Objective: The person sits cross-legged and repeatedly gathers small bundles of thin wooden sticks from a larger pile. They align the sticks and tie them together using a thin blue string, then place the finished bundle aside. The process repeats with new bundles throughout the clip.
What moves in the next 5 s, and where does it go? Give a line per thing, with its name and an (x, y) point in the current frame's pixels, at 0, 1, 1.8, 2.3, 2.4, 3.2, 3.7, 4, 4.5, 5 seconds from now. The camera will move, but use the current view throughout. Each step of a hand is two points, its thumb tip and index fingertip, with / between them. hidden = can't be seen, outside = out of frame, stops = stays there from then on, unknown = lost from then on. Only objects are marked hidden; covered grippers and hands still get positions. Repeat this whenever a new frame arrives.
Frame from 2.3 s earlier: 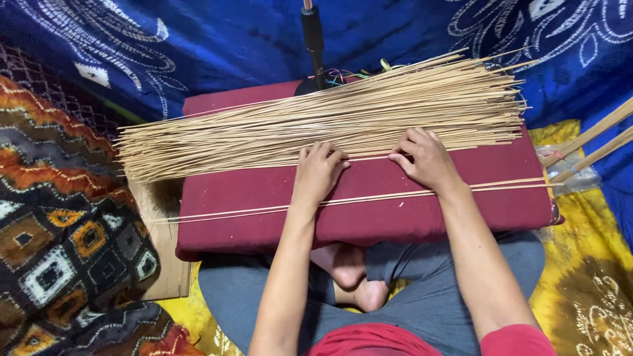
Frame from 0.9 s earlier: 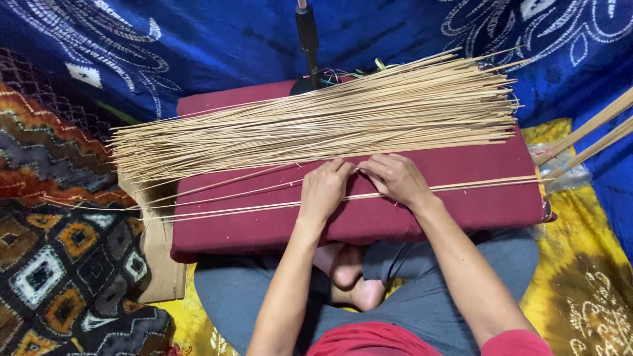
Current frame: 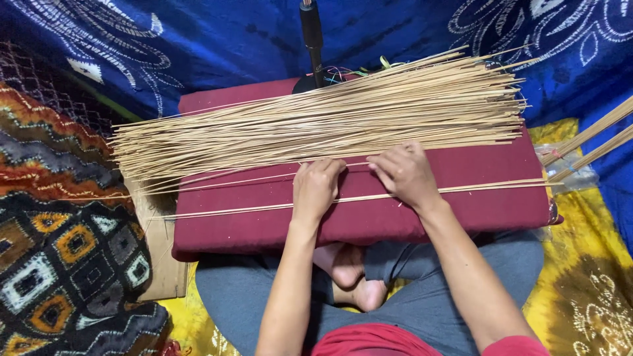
thin wooden stick: (232, 183) (249, 193) (278, 175) (307, 174) (307, 172) (347, 163) (354, 166) (374, 153) (392, 150) (402, 167)
left hand: (339, 168)/(346, 168) (329, 168)/(343, 165) (332, 167)/(345, 167) (327, 169)/(342, 167) (328, 169)/(343, 166) (335, 167)/(344, 165) (328, 169)/(340, 167) (327, 166)/(338, 162) (323, 163)/(336, 157) (322, 166)/(337, 163)
right hand: (372, 165)/(369, 163) (370, 167)/(367, 166) (370, 166)/(367, 164) (369, 169)/(366, 168) (369, 169)/(367, 168) (376, 162)/(373, 161) (367, 169)/(365, 169) (376, 158)/(374, 156) (384, 155)/(381, 153) (370, 168)/(368, 166)

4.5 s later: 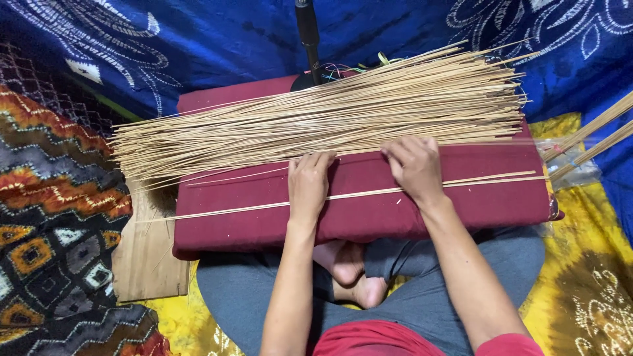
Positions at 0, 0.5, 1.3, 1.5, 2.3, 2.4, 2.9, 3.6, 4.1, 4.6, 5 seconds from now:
thin wooden stick: (394, 148) (404, 165) (430, 155) (433, 165) (456, 169) (457, 170) (472, 171) (490, 173) (501, 148) (497, 164) (488, 162)
left hand: (324, 161)/(337, 156) (324, 165)/(338, 161) (323, 167)/(338, 158) (327, 169)/(343, 162) (329, 170)/(346, 165) (329, 171)/(346, 164) (322, 169)/(339, 162) (324, 170)/(341, 165) (320, 172)/(338, 162) (312, 166)/(323, 160) (305, 169)/(312, 164)
right hand: (386, 153)/(383, 151) (372, 166)/(370, 164) (382, 154)/(383, 153) (372, 166)/(368, 163) (368, 171)/(366, 169) (368, 169)/(365, 168) (371, 167)/(371, 166) (368, 166)/(367, 165) (365, 166)/(360, 164) (368, 160)/(366, 158) (369, 163)/(366, 162)

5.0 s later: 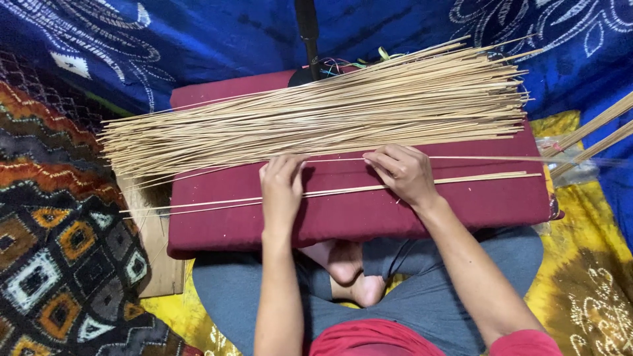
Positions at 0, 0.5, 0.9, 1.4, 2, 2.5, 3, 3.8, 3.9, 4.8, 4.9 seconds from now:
thin wooden stick: (490, 158) (471, 158) (476, 162) (469, 156) (463, 158) (457, 154) (447, 159) (436, 155) (432, 161) (411, 152) (406, 152)
left hand: (303, 164)/(310, 159) (288, 168)/(294, 165) (298, 163)/(303, 162) (308, 162)/(314, 161) (316, 164)/(320, 163) (325, 163)/(327, 164) (330, 164)/(332, 163) (325, 163)/(329, 166) (324, 163)/(326, 165) (325, 164)/(327, 165) (319, 163)/(321, 164)
right hand: (368, 159)/(366, 157) (350, 158)/(350, 157) (348, 160)/(346, 160) (345, 160)/(347, 160) (345, 161)/(346, 161) (343, 161)/(348, 160) (344, 162)/(345, 162) (346, 162)/(348, 162) (344, 162)/(346, 163) (347, 158)/(346, 154) (352, 159)/(352, 156)

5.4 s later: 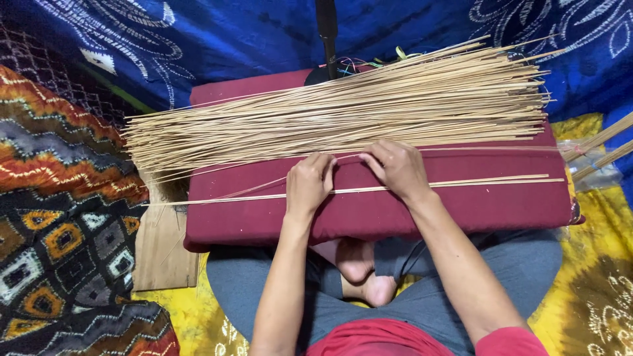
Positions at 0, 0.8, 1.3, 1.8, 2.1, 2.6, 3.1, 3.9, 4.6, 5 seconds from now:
thin wooden stick: (408, 150) (395, 156) (388, 156) (378, 151) (369, 157) (359, 156) (349, 154) (325, 160) (310, 164) (307, 161)

